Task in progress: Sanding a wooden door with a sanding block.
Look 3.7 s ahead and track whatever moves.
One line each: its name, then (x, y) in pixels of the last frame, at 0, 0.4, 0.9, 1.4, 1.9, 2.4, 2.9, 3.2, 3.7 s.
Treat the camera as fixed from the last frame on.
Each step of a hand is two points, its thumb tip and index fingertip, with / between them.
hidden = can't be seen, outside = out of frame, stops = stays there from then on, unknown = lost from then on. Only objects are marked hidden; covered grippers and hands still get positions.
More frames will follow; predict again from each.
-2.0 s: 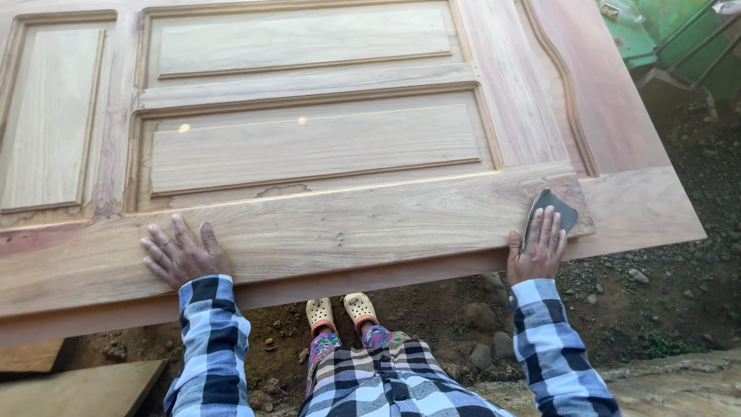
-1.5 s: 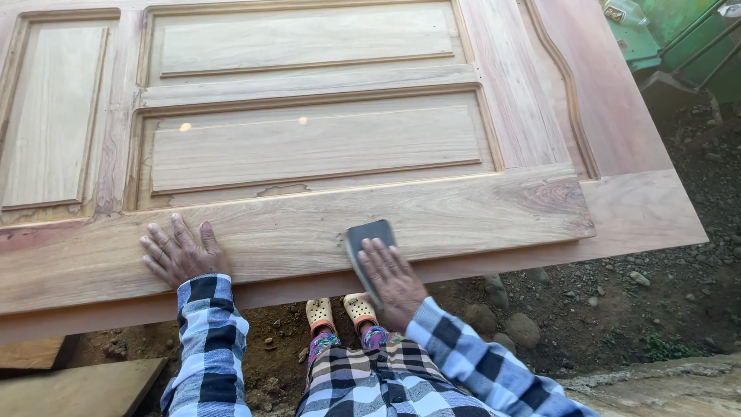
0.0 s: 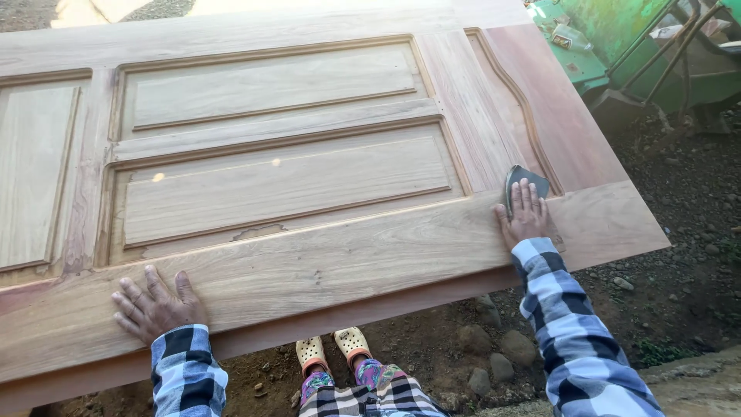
dark gray sanding block: (526, 190) (507, 196) (443, 247) (543, 239) (458, 247) (481, 170) (447, 164) (442, 163) (259, 171)
left hand: (181, 273)/(148, 266) (182, 273)/(148, 267) (182, 271)/(150, 265) (182, 269)/(148, 263) (183, 267)/(151, 262) (193, 269)/(158, 257) (70, 306)/(22, 305) (62, 300)/(18, 297) (63, 300)/(22, 291)
right hand: (494, 205)/(515, 179) (481, 215)/(495, 187) (425, 281)/(437, 243) (509, 256)/(532, 229) (438, 281)/(447, 243) (454, 189)/(473, 165) (418, 180)/(439, 155) (411, 171)/(439, 151) (232, 200)/(247, 167)

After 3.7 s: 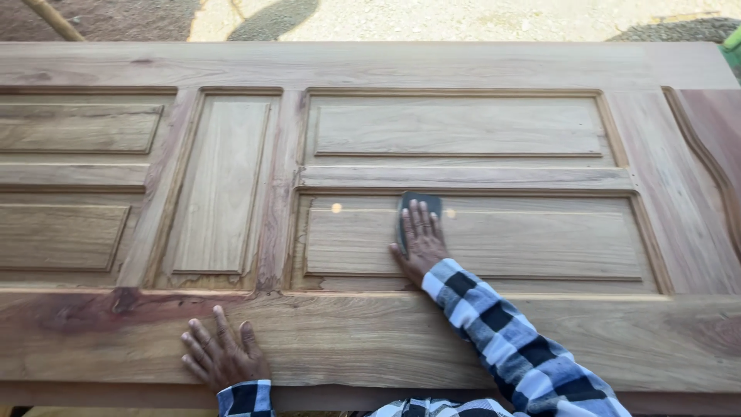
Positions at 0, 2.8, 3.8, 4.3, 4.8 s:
dark gray sanding block: (420, 217) (593, 256) (436, 264) (335, 262) (328, 251)
right hand: (390, 243)/(406, 209) (548, 248)/(588, 245) (418, 292)/(430, 258) (340, 298)/(328, 266) (327, 289)/(320, 256)

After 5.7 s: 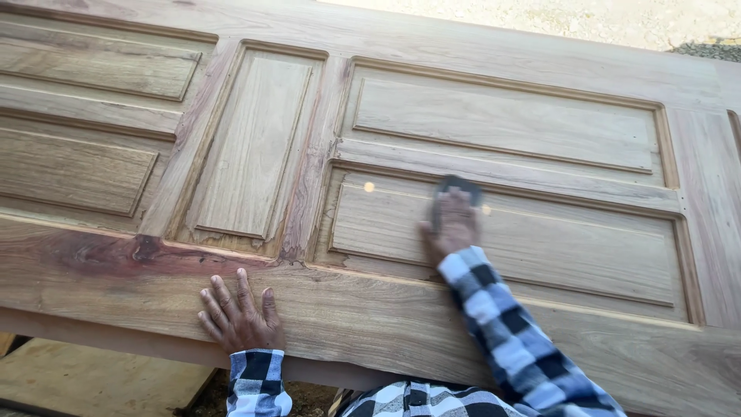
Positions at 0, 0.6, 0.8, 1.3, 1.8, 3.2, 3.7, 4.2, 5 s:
dark gray sanding block: (456, 199) (510, 225) (635, 262) (485, 232) (609, 262) (684, 191) (667, 129) (726, 297) (730, 243)
left hand: (269, 289)/(240, 270) (267, 293)/(240, 274) (267, 294)/(239, 274) (269, 279)/(244, 265) (271, 275)/(251, 260) (455, 319)/(432, 292) (463, 322)/(440, 298) (477, 312)/(453, 287) (470, 308)/(448, 284)
right hand: (423, 224)/(446, 194) (480, 250)/(499, 218) (586, 259)/(617, 244) (458, 254)/(476, 224) (583, 270)/(601, 250) (654, 212)/(665, 183) (638, 147)/(648, 124) (706, 334)/(711, 294) (699, 267)/(712, 236)

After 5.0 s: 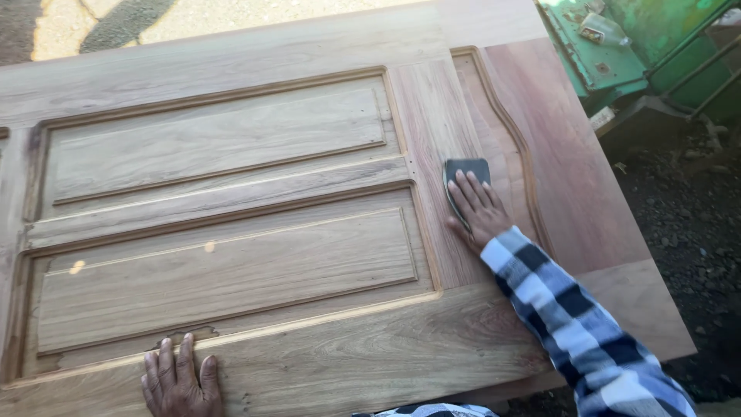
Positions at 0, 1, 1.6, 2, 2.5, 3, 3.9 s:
dark gray sanding block: (468, 185) (453, 77) (427, 132) (403, 90) (406, 122) (420, 157) (417, 163)
left hand: (216, 356)/(188, 338) (227, 371)/(202, 355) (229, 369)/(201, 356) (231, 370)/(204, 353) (224, 363)/(196, 348) (220, 365)/(189, 347) (219, 365)/(183, 348)
right hand: (449, 220)/(454, 183) (432, 107)/(441, 76) (413, 167)/(418, 131) (388, 122)/(391, 92) (392, 155)/(394, 123) (395, 193)/(405, 156) (382, 187)/(401, 154)

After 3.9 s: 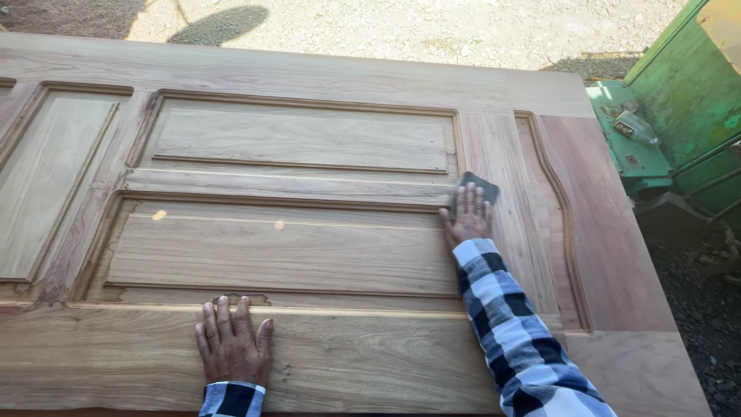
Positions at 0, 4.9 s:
dark gray sanding block: (475, 195) (275, 167)
left hand: (270, 322)/(241, 298) (302, 195)/(287, 165)
right hand: (439, 208)/(461, 184) (575, 324)/(583, 326)

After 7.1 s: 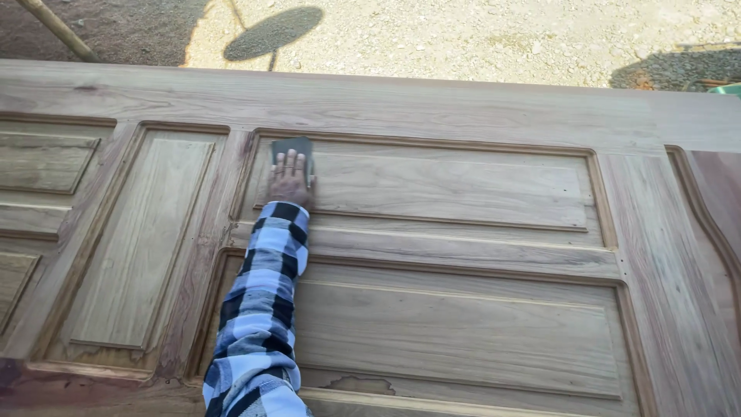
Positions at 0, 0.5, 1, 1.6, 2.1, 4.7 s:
dark gray sanding block: (292, 159) (281, 157) (452, 169) (549, 198) (500, 223) (270, 163)
left hand: (317, 175)/(306, 153) (310, 168)/(289, 149) (480, 191)/(462, 163) (557, 225)/(559, 198) (500, 253)/(507, 229) (304, 171)/(284, 157)

